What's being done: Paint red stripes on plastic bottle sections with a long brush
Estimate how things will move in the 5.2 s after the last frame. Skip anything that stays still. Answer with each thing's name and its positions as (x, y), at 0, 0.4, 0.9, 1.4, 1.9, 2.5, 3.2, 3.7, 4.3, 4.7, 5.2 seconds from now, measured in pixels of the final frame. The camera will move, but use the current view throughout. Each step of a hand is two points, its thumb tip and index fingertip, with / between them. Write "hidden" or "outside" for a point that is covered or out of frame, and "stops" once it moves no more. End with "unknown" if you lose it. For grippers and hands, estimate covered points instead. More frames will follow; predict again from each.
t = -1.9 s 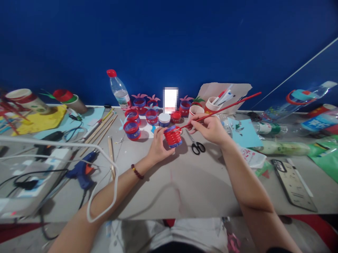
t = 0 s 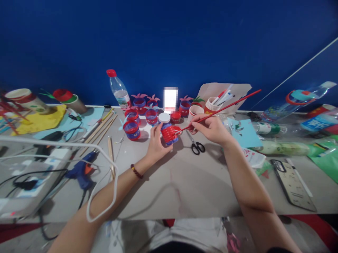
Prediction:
long red paintbrush: (218, 111) (212, 115) (216, 111) (217, 114) (220, 110) (224, 109) (217, 111) (221, 108) (218, 110) (219, 109) (227, 106)
right hand: (191, 123)/(191, 126) (185, 127)/(185, 131) (191, 122)/(192, 127) (187, 125)/(186, 128) (190, 122)/(191, 127) (195, 119)/(193, 122) (189, 119)/(188, 123) (193, 115)/(193, 121) (192, 118)/(191, 122) (192, 117)/(190, 122) (195, 114)/(196, 119)

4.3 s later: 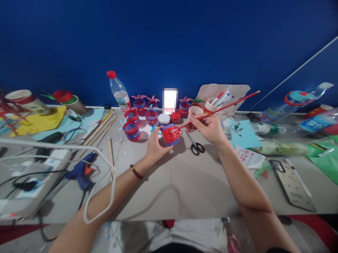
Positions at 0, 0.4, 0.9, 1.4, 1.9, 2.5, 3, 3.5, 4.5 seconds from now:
long red paintbrush: (217, 111) (218, 110) (226, 107) (218, 111) (218, 108) (218, 109) (225, 107) (218, 111) (230, 106)
right hand: (191, 119)/(190, 122) (191, 118)/(189, 122) (194, 115)/(195, 120) (188, 120)/(186, 124) (192, 116)/(192, 121) (189, 121)/(189, 125) (193, 117)/(194, 123) (187, 123)/(188, 129) (197, 114)/(198, 118)

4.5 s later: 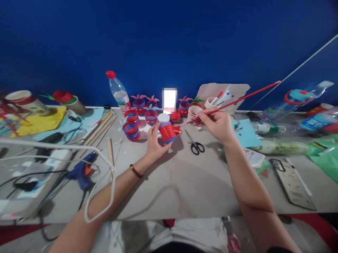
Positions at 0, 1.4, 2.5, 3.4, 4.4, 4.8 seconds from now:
long red paintbrush: (229, 105) (214, 112) (218, 111) (219, 109) (220, 108) (223, 108)
left hand: (171, 141)/(161, 123) (170, 144)/(166, 128) (171, 144)/(165, 126) (170, 143)/(160, 128) (170, 143)/(164, 126) (170, 143)/(164, 126)
right hand: (197, 114)/(197, 118) (186, 120)/(185, 124) (187, 120)/(186, 125) (188, 121)/(190, 128) (190, 116)/(189, 121) (192, 116)/(190, 120)

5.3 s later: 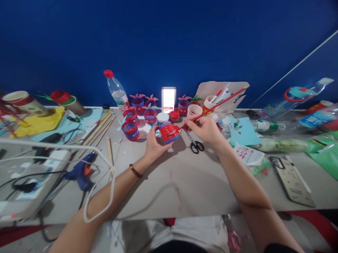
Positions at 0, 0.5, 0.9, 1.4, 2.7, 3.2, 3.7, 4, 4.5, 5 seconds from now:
long red paintbrush: (212, 109) (215, 106) (226, 103) (214, 110) (221, 106) (213, 111) (217, 108) (223, 106) (213, 111) (216, 109)
right hand: (182, 121)/(184, 127) (188, 116)/(191, 122) (196, 112)/(197, 115) (189, 120)/(190, 122) (194, 114)/(196, 118) (187, 120)/(187, 123) (190, 117)/(193, 121) (195, 114)/(197, 117) (186, 120)/(186, 123) (188, 119)/(190, 124)

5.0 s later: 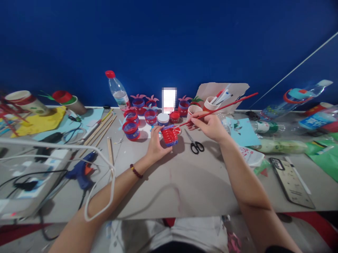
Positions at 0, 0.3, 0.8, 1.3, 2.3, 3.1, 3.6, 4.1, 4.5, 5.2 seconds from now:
long red paintbrush: (217, 110) (217, 110) (213, 112) (213, 111) (208, 113) (210, 111) (207, 113) (208, 111) (215, 107) (210, 112)
left hand: (171, 145)/(164, 128) (171, 144)/(162, 127) (170, 145)/(161, 126) (170, 142)/(157, 126) (170, 144)/(161, 126) (168, 141)/(157, 126) (169, 142)/(161, 125) (168, 142)/(160, 125) (169, 143)/(159, 127) (169, 144)/(160, 129)
right hand: (188, 120)/(190, 124) (190, 117)/(193, 121) (189, 120)/(189, 124) (187, 119)/(189, 124) (181, 124)/(182, 128) (186, 120)/(188, 127) (181, 123)/(182, 129) (185, 121)/(185, 126) (188, 116)/(189, 120) (185, 119)/(184, 124)

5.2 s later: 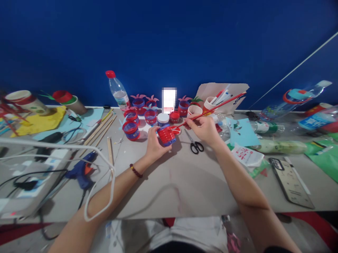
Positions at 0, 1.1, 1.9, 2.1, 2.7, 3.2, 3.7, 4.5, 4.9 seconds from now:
right hand: (185, 119)/(184, 124) (182, 125)/(181, 126) (185, 121)/(185, 125) (187, 119)/(188, 124) (185, 121)/(185, 122) (185, 120)/(186, 123) (189, 118)/(190, 120) (184, 128)/(183, 129) (190, 125)/(189, 127)

